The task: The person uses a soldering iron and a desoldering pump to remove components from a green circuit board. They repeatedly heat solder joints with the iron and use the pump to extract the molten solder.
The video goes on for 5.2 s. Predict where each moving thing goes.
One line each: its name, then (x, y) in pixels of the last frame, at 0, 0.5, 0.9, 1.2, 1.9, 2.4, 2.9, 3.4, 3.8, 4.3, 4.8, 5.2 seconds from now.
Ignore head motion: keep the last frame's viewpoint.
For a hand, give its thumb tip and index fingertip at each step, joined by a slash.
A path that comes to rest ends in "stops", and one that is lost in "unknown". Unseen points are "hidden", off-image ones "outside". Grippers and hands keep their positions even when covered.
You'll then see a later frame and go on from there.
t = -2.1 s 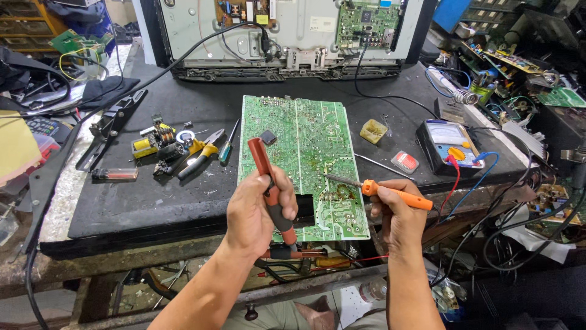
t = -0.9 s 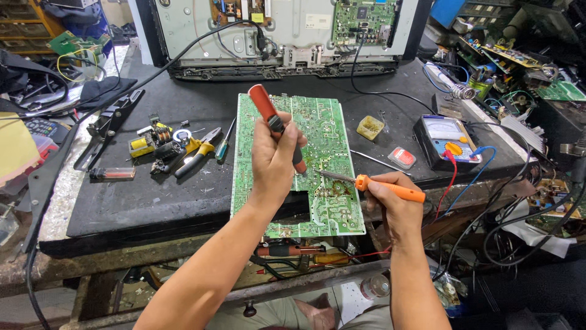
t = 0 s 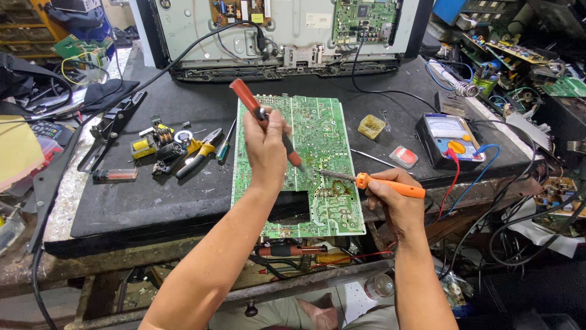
red and black desoldering pump: (267, 126) (282, 124) (288, 127) (298, 127) (260, 197) (266, 193) (224, 189) (211, 188) (219, 190) (225, 190) stops
left hand: (276, 112)/(276, 111) (290, 116)/(290, 112) (297, 121)/(297, 115) (309, 125)/(310, 121) (222, 173)/(272, 210) (264, 178)/(279, 175) (226, 170)/(234, 165) (219, 171)/(221, 169) (234, 180)/(231, 174) (241, 185)/(236, 177) (241, 185)/(236, 181) (242, 185)/(236, 182)

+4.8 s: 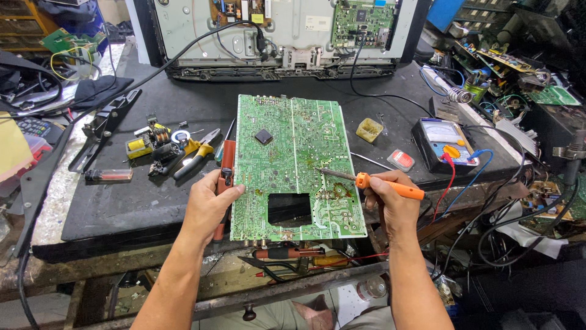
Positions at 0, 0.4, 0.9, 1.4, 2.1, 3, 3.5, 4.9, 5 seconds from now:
red and black desoldering pump: (224, 191) (224, 190) (224, 190) (225, 189) (268, 119) (295, 114) (296, 114) stops
left hand: (241, 186)/(236, 181) (242, 186)/(236, 182) (242, 185)/(235, 182) (241, 186)/(236, 180) (285, 134)/(277, 108) (304, 108)/(302, 103) (307, 108)/(302, 103) (308, 114)/(309, 108) (308, 114)/(309, 108)

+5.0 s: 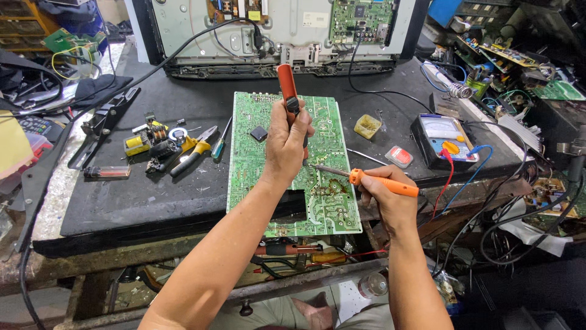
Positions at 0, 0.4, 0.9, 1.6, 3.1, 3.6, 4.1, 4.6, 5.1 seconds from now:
orange-handled soldering iron: (364, 179) (364, 178) (365, 178) (364, 178) (377, 187) (374, 192) (373, 192) stops
red and black desoldering pump: (294, 113) (294, 113) (292, 113) (293, 113) (265, 194) (261, 187) (257, 181) (258, 175) (293, 132)
left hand: (301, 113)/(303, 107) (301, 113)/(304, 106) (299, 111)/(301, 105) (299, 109)/(302, 102) (259, 180)/(280, 187) (264, 176)/(270, 166) (259, 174)/(265, 163) (262, 170)/(268, 158) (304, 130)/(305, 122)
right hand: (365, 178)/(368, 171) (365, 177)/(367, 170) (366, 177)/(368, 170) (366, 177)/(369, 171) (379, 186)/(382, 181) (377, 190)/(380, 185) (376, 192)/(378, 187) (371, 193)/(373, 188) (368, 193)/(372, 188)

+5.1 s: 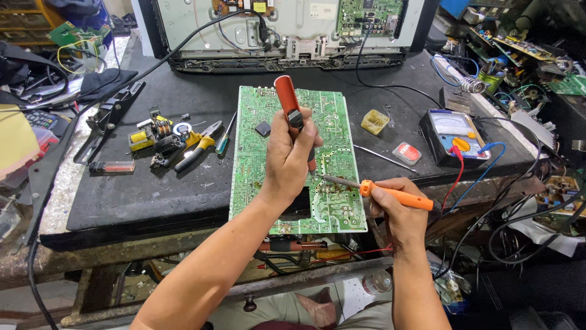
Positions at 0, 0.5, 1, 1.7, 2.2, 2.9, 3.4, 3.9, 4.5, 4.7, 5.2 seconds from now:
orange-handled soldering iron: (375, 191) (375, 187) (375, 187) (378, 189) (384, 193) (381, 194) (379, 196) (376, 201) (376, 202) stops
red and black desoldering pump: (298, 127) (297, 127) (300, 129) (272, 198) (271, 194) (264, 169) (258, 169) (246, 170) stops
left hand: (309, 126)/(310, 117) (308, 126)/(309, 118) (311, 127)/(313, 119) (247, 185)/(290, 208) (268, 186)/(286, 187) (272, 168)/(274, 155) (265, 166)/(267, 152) (249, 158)/(254, 153) stops
right hand: (374, 190)/(378, 185) (378, 188)/(379, 180) (378, 189)/(379, 180) (381, 184)/(385, 184) (387, 190)/(391, 188) (383, 191)/(387, 189) (381, 193)/(385, 190) (374, 198)/(381, 195) (376, 198)/(382, 196) (375, 199)/(379, 198) (374, 201)/(379, 203)

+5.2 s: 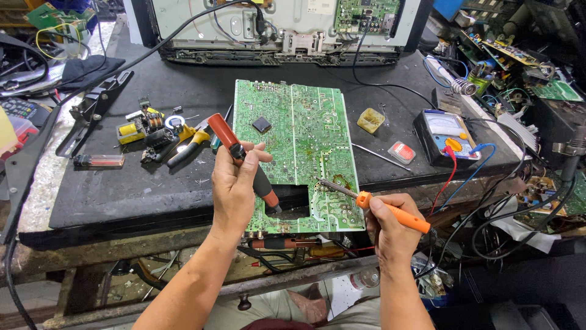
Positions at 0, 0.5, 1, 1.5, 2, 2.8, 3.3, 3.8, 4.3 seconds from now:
orange-handled soldering iron: (373, 204) (373, 201) (376, 195) (369, 208) (365, 214) (373, 203) (388, 204) (394, 205) (395, 203)
right hand: (373, 199)/(377, 201) (373, 199)/(377, 197) (373, 193)/(380, 190) (366, 206)/(377, 204) (358, 211)/(372, 210) (370, 200)/(375, 199) (389, 201)/(394, 199) (394, 202)/(399, 198) (399, 202)/(404, 205)

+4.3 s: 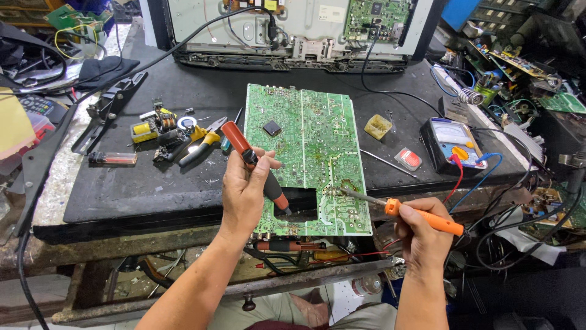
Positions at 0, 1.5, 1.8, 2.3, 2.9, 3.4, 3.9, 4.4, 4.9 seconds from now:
orange-handled soldering iron: (401, 210) (388, 223) (400, 203) (385, 197) (385, 197) (384, 193) (383, 190) stops
red and black desoldering pump: (257, 168) (256, 170) (256, 170) (256, 170) (255, 170) (256, 169) (267, 161) (291, 138) (297, 135)
left hand: (263, 160)/(264, 156) (262, 161)/(263, 156) (262, 161)/(264, 156) (262, 160)/(264, 157) (263, 160)/(264, 156) (262, 161)/(264, 156) (277, 155)/(277, 147) (302, 136)/(300, 126) (308, 135)/(306, 124)
right hand: (406, 209)/(410, 212) (382, 239)/(382, 223) (399, 209)/(404, 200) (388, 194)/(392, 192) (383, 195)/(388, 192) (385, 192)/(387, 187) (385, 190)/(386, 183) stops

